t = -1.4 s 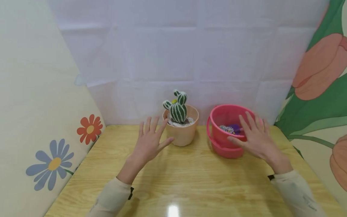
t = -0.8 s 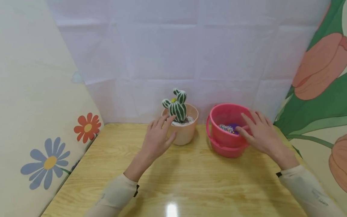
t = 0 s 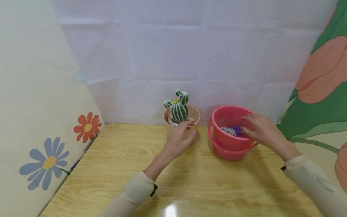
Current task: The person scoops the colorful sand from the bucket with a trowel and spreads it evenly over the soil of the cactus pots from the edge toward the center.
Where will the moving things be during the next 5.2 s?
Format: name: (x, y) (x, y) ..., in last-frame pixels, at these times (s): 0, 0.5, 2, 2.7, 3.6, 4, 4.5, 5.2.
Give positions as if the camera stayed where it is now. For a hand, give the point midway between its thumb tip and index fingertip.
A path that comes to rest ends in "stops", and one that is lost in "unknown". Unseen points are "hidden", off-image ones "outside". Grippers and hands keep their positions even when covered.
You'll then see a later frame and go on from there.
purple trowel with pink handle: (238, 131) (238, 131) (237, 129) (244, 118) (240, 125) (240, 125) (240, 127) (238, 128)
left hand: (185, 126) (196, 125) (205, 122) stops
right hand: (229, 123) (228, 122) (229, 128) (236, 117) (232, 121) (233, 122) (233, 121) (231, 121)

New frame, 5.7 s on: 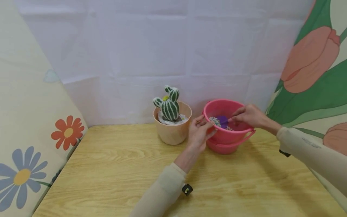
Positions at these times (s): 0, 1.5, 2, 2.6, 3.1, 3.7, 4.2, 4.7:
purple trowel with pink handle: (226, 121) (226, 119) (228, 122) (234, 123) (234, 122) (237, 116) (239, 112) (238, 111)
left hand: (198, 118) (198, 118) (198, 118) (197, 118) (197, 118) (197, 118) (192, 122) (167, 117)
right hand: (219, 118) (220, 116) (224, 118) (234, 117) (235, 115) (241, 112) (243, 110) (242, 108)

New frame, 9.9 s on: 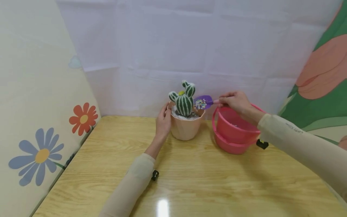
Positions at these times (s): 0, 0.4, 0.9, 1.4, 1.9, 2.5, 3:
purple trowel with pink handle: (208, 102) (209, 102) (212, 100) (220, 101) (226, 104) (236, 102) (246, 104)
left hand: (157, 105) (157, 105) (157, 105) (156, 105) (157, 103) (161, 101) (183, 109)
right hand: (207, 99) (207, 99) (210, 99) (219, 101) (225, 103) (236, 102) (245, 103)

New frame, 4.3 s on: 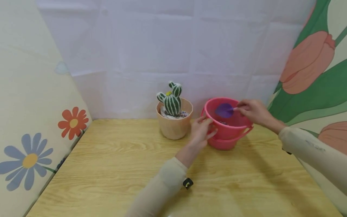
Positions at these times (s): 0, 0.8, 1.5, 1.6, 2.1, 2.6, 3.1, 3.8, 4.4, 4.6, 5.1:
purple trowel with pink handle: (229, 110) (229, 117) (228, 117) (228, 118) (228, 119) (225, 118) (225, 120) (235, 121) stops
right hand: (223, 109) (223, 111) (222, 115) (222, 115) (222, 115) (219, 115) (221, 117) (231, 117) (235, 115) stops

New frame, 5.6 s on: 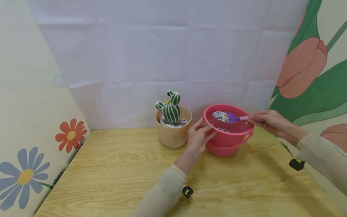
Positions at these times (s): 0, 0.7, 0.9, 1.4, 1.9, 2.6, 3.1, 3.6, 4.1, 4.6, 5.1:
purple trowel with pink handle: (234, 118) (236, 116) (236, 116) (236, 115) (232, 116) (217, 115) (205, 117) (191, 119) (182, 123) (180, 124) (179, 123)
left hand: (196, 120) (196, 120) (196, 120) (194, 122) (186, 124) (153, 121) (141, 118) (146, 120) stops
right hand: (234, 116) (236, 113) (237, 113) (237, 112) (233, 112) (218, 111) (206, 112) (191, 115) (182, 120) (179, 120) (176, 120)

